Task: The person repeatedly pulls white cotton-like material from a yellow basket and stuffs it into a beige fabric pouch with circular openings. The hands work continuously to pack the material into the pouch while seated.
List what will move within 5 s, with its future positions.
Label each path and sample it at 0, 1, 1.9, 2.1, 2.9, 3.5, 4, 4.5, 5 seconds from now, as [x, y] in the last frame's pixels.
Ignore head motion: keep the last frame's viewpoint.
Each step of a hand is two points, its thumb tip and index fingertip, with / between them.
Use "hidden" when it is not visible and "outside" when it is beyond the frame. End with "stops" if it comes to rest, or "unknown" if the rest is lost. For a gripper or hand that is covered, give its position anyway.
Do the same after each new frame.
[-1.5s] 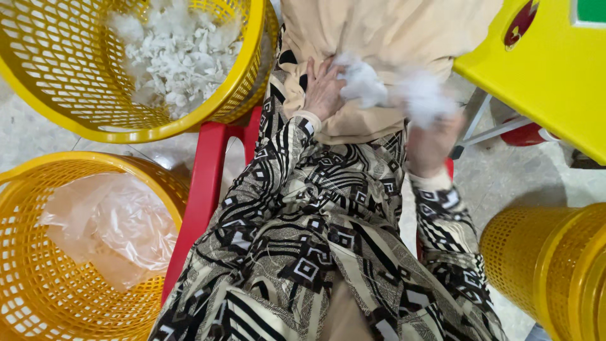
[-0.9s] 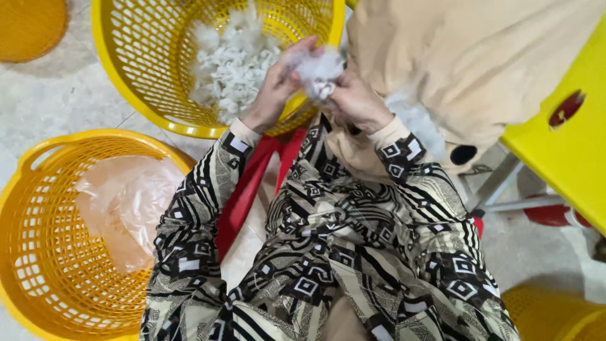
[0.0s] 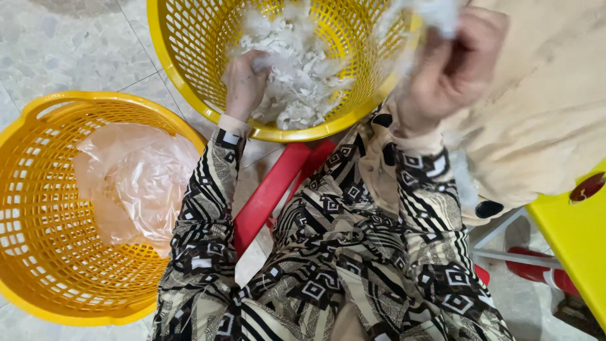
beige fabric pouch with black spots: [530, 109] [530, 109] [503, 145] [490, 138] [495, 131] [520, 117] [496, 134] [490, 143] [471, 139]
white stuffing clump: hidden hidden [436, 162] [434, 164] outside hidden hidden hidden hidden
white stuffing clump: hidden hidden hidden hidden hidden hidden hidden [472, 192] [485, 203]
left hand: [266, 71]/[263, 60] [367, 95]/[400, 67] [430, 180]/[446, 130] [435, 167]/[439, 156] [434, 175]/[441, 137] [435, 181]/[434, 136] [433, 175]/[436, 140] [455, 204]/[481, 172] [443, 185]/[449, 178]
right hand: [429, 33]/[433, 31] [526, 181]/[536, 169] [440, 170]/[439, 161] [446, 172]/[441, 162] outside [372, 99]/[354, 74] [498, 181]/[513, 166] [477, 191]/[477, 185] [500, 203]/[498, 202]

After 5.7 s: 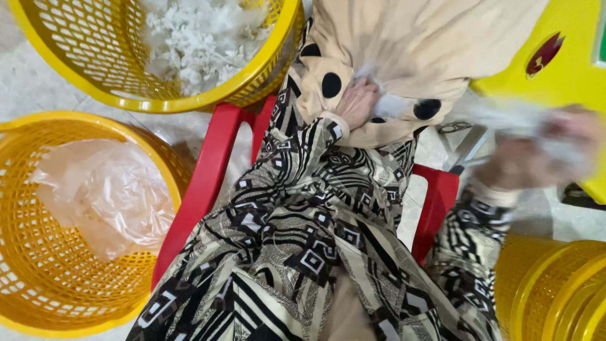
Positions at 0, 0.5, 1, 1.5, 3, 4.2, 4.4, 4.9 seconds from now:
beige fabric pouch with black spots: [407, 47] [424, 17] [424, 17] [424, 17] [388, 50] [398, 39] [402, 30] [400, 44]
white stuffing clump: [530, 123] [359, 43] [203, 6] outside hidden hidden hidden hidden
white stuffing clump: hidden hidden hidden hidden [393, 105] outside hidden hidden
left hand: [380, 103]/[387, 89] [331, 76]/[329, 19] [184, 11]/[191, 8] [100, 11]/outside [382, 117]/[388, 80] [196, 16]/outside [217, 35]/outside [366, 99]/[369, 49]
right hand: [518, 104]/[517, 98] [383, 31]/[373, 6] [243, 1]/[224, 10] outside [403, 110]/[405, 99] [394, 116]/[429, 87] [407, 114]/[422, 91] [375, 125]/[395, 92]

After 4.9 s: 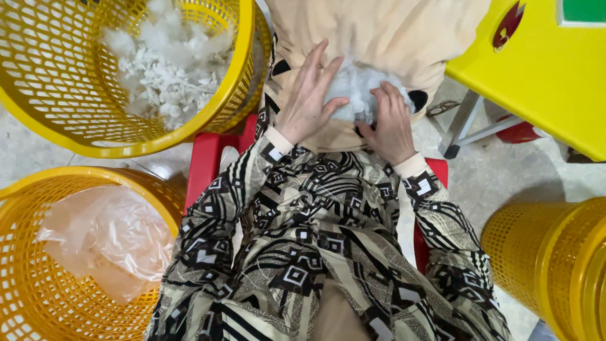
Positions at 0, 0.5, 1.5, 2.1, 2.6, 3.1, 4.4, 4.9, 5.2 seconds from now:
beige fabric pouch with black spots: [369, 38] [361, 42] [361, 43] [382, 4] [358, 15] [367, 42] [360, 32] outside outside
white stuffing clump: hidden hidden hidden hidden hidden hidden [523, 90] [291, 64] [308, 47]
left hand: [346, 98]/[337, 51] [361, 140]/[346, 75] [357, 128]/[377, 88] [361, 127]/[372, 76] [365, 127]/[356, 75] [376, 127]/[378, 80] [359, 111]/[371, 83] [290, 67]/[285, 47] outside
right hand: [361, 121]/[374, 86] [381, 103]/[384, 101] [392, 113]/[388, 113] [212, 51]/[183, 1] [348, 28]/outside [388, 102]/[387, 94] [564, 62]/[555, 64] [299, 59]/[298, 51] [316, 26]/[313, 30]

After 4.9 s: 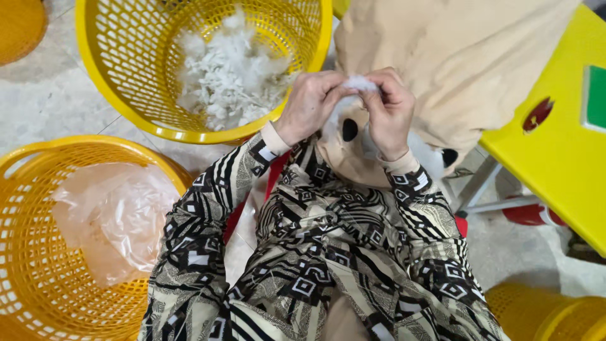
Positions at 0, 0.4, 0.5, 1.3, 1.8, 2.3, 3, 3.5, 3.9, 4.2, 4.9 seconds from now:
beige fabric pouch with black spots: [440, 62] [440, 62] [440, 62] [440, 62] [415, 94] [412, 90] [414, 89] [426, 85] [414, 72] [415, 64] [415, 64]
white stuffing clump: [355, 88] [371, 78] [348, 68] hidden hidden hidden hidden hidden hidden hidden hidden
white stuffing clump: hidden hidden hidden hidden hidden [409, 129] [419, 132] [430, 133] [537, 106] [336, 73] outside
left hand: [353, 90]/[354, 74] [63, 4]/[72, 10] unknown
right hand: [363, 86]/[364, 79] [383, 63]/[379, 66] [360, 69]/[357, 65] [380, 94]/[378, 77] [378, 146]/[387, 138] [391, 142]/[393, 140] [417, 144]/[420, 144] [476, 136]/[471, 143] [548, 113]/[541, 109] [342, 84]/[353, 44] [272, 28]/[255, 5]

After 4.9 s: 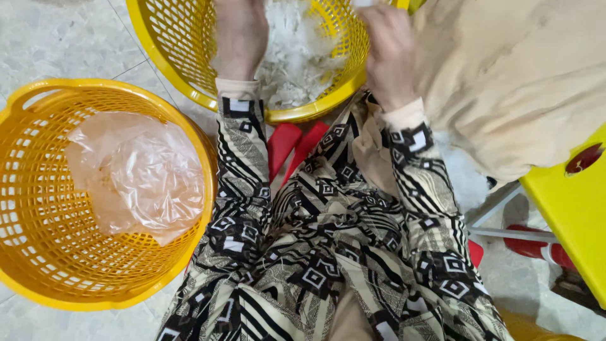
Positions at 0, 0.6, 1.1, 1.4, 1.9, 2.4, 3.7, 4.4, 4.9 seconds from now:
beige fabric pouch with black spots: [502, 85] [502, 85] [502, 85] [502, 85] [502, 85] [502, 85] [465, 106] [500, 74] [500, 74]
white stuffing clump: hidden hidden [449, 160] [464, 155] [453, 138] [459, 139] [430, 107] [356, 50] outside
left hand: outside [343, 48]/outside [444, 149]/[468, 120] [444, 188]/[493, 127] [433, 141]/[446, 138] [408, 133]/[420, 132] [422, 71]/[421, 74] [338, 77]/[327, 48] [150, 5]/[154, 12]
right hand: [369, 37]/[363, 11] [408, 97]/[432, 48] [459, 183]/[468, 178] [471, 172]/[477, 163] [450, 155]/[471, 142] [492, 154]/[494, 154] [429, 149]/[441, 130] [345, 68]/[346, 71] [356, 73]/[351, 67]

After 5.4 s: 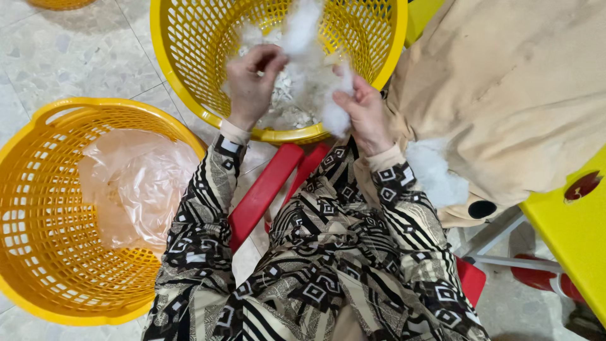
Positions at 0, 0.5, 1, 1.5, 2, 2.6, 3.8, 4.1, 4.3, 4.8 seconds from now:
beige fabric pouch with black spots: [502, 104] [502, 104] [502, 104] [502, 104] [502, 104] [502, 104] [475, 146] [472, 143] [464, 139] [484, 140]
white stuffing clump: [311, 57] [298, 61] [325, 84] [310, 86] [288, 53] [283, 42] hidden hidden hidden hidden
left hand: [282, 57]/[281, 54] [270, 63]/[283, 60] [287, 94]/[275, 35] [304, 91]/[308, 78] [269, 73]/[265, 63] [266, 53]/[270, 30] [416, 158]/[428, 152] [419, 157]/[431, 154] [429, 152]/[440, 150] [436, 158]/[441, 143]
right hand: [335, 95]/[335, 72] [330, 84]/[322, 76] [333, 86]/[332, 75] [317, 84]/[310, 76] [337, 65]/[331, 20] [328, 77]/[349, 31] [434, 184]/[470, 163] [433, 169]/[433, 161] [433, 173]/[431, 171] [434, 178]/[447, 160]

